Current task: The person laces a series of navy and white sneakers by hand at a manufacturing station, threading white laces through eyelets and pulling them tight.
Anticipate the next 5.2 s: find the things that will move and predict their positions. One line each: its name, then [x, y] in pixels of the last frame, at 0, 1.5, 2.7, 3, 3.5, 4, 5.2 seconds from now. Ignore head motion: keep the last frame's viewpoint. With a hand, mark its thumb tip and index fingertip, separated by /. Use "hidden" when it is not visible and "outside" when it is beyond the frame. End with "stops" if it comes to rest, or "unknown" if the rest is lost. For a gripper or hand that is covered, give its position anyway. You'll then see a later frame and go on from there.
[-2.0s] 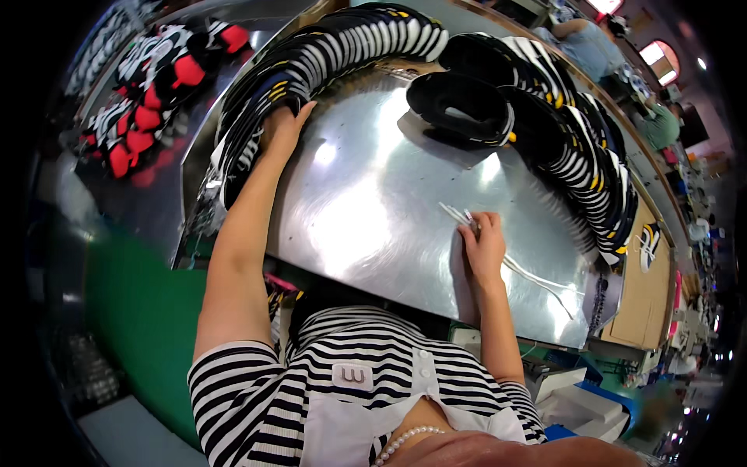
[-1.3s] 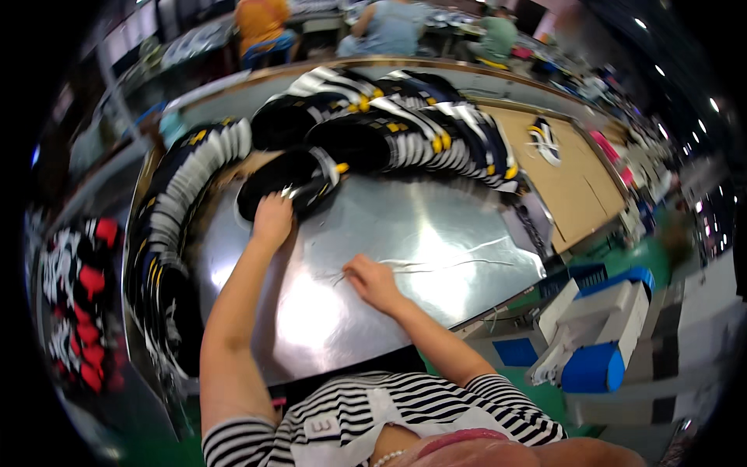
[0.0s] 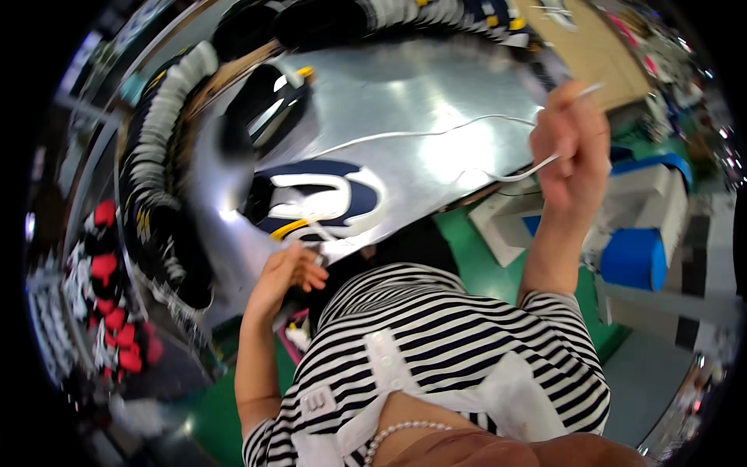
navy and white sneaker upper: [315, 198] [302, 198] [306, 193] [306, 188] [276, 153] [308, 202] [311, 206]
white shoelace: [508, 177] [355, 213] [349, 222] [349, 222] [342, 194] [371, 216] [345, 174]
small lacing hook tool: [578, 100] [361, 185] [378, 148] [381, 141] [386, 158] [392, 181] hidden
left hand: [294, 245]/[314, 262] [326, 189]/[330, 182] [288, 184]/[302, 195] [327, 230]/[319, 202] [289, 193]/[278, 178] [325, 220]/[319, 211] [341, 213]/[340, 199]
right hand: [576, 104]/[558, 100] [340, 195]/[350, 176] [351, 186]/[354, 159] [357, 152]/[365, 136] [388, 259]/[408, 252] [368, 197]/[364, 189] [350, 204]/[356, 194]

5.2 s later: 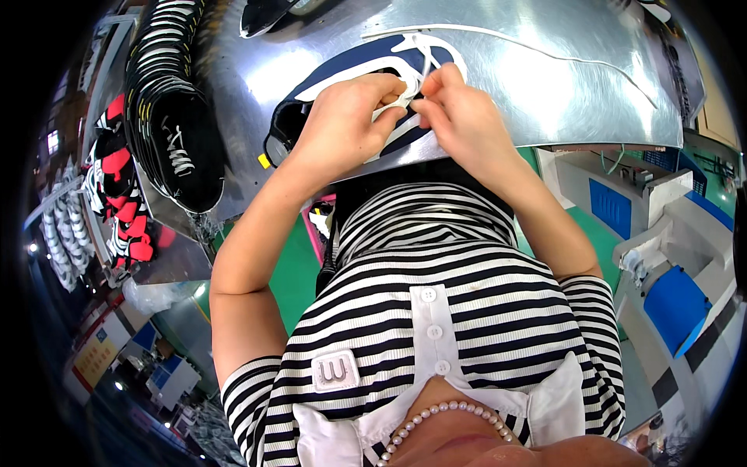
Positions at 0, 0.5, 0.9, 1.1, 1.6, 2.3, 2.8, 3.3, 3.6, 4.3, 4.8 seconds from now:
navy and white sneaker upper: [362, 93] [368, 89] [349, 87] [363, 84] [398, 63] [376, 68] [376, 87] [386, 84] [383, 84] [393, 84] [391, 83]
white shoelace: [423, 64] [432, 165] [403, 143] [406, 140] [277, 77] [445, 110] [442, 115] [446, 119] [445, 116] [425, 129] [455, 114]
small lacing hook tool: hidden [501, 57] [481, 63] [486, 63] [547, 68] [481, 68] [461, 73] [478, 93] [471, 81] [455, 56] [445, 42]
left hand: [402, 112]/[404, 93] [396, 133]/[401, 113] [395, 111]/[396, 112] [373, 92]/[378, 88] [132, 155]/[133, 149] [436, 58]/[431, 48] [416, 62]/[412, 82] [412, 82]/[404, 79] [414, 84]/[411, 86] [410, 91]/[417, 98] [435, 90]/[431, 78]
right hand: [417, 103]/[428, 92] [466, 74]/[483, 51] [429, 77]/[461, 48] [438, 70]/[467, 53] [502, 60]/[520, 49] [449, 72]/[443, 61] [432, 80]/[441, 51] [455, 86]/[459, 78] [441, 84]/[446, 71] [432, 86]/[435, 57] [444, 45]/[444, 40]

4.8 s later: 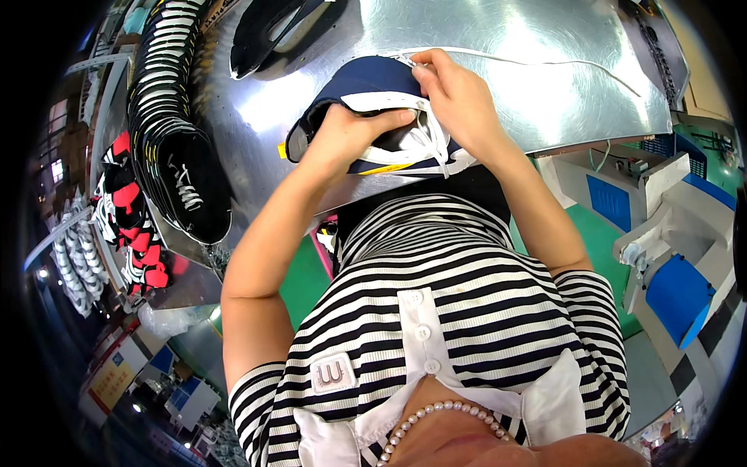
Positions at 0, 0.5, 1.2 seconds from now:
white shoelace: [432, 138] [412, 138] [399, 125]
small lacing hook tool: [418, 67] [434, 43] [435, 153]
left hand: [412, 117]/[408, 104] [391, 170]/[387, 163] [398, 151]/[384, 136]
right hand: [417, 71]/[418, 65] [439, 52]/[429, 41] [424, 156]/[431, 149]

